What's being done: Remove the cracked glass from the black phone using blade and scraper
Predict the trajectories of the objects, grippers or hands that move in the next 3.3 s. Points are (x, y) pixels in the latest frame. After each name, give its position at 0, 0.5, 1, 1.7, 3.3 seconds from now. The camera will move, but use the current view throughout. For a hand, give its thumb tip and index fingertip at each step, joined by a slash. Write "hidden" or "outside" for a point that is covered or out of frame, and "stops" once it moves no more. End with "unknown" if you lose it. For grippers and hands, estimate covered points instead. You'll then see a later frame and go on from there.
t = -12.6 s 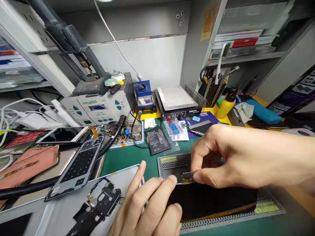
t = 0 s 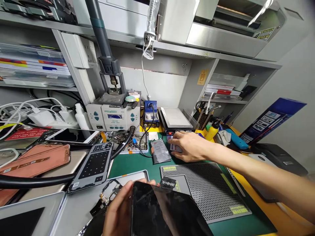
black phone with cracked glass: hidden (164, 225) outside (195, 200) (199, 201)
double-edge razor blade: hidden (169, 202) (192, 210) (201, 180) (195, 176)
thin clear plastic scraper sheet: hidden (173, 143) (216, 181) (243, 195) (219, 174)
right hand: (176, 153)/(172, 144) (175, 150)/(177, 153) (233, 191)/(216, 167) (247, 210)/(240, 213) (225, 189)/(228, 191)

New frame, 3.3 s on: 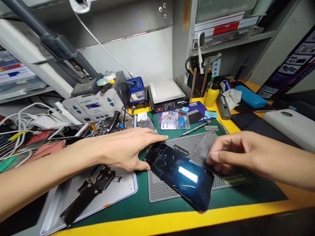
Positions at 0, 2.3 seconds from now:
black phone with cracked glass: (180, 175) (187, 170)
left hand: (151, 165)/(168, 137) (169, 167)/(184, 153)
right hand: (213, 161)/(218, 162) (193, 149)/(190, 138)

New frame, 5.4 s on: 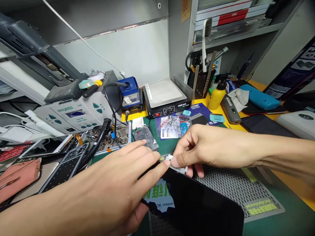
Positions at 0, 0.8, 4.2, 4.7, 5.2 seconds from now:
black phone with cracked glass: (193, 205) (204, 219) (200, 226) (200, 226) (198, 225)
double-edge razor blade: (177, 164) (185, 174) (177, 162) stops
right hand: (171, 166)/(182, 173) (189, 182)/(199, 188) unknown

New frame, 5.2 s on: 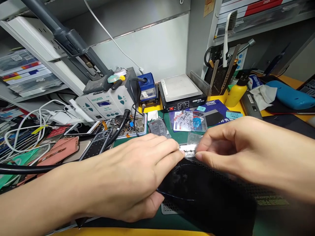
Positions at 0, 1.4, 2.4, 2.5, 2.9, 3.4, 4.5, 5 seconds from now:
black phone with cracked glass: (204, 195) (201, 192) (195, 192) hidden hidden hidden (204, 197) (201, 193)
thin clear plastic scraper sheet: hidden (195, 145) (199, 146) (202, 144) (204, 149) (200, 146) (199, 145) (199, 143)
left hand: (160, 184)/(179, 165) (158, 182)/(179, 162) (157, 179)/(185, 157) unknown

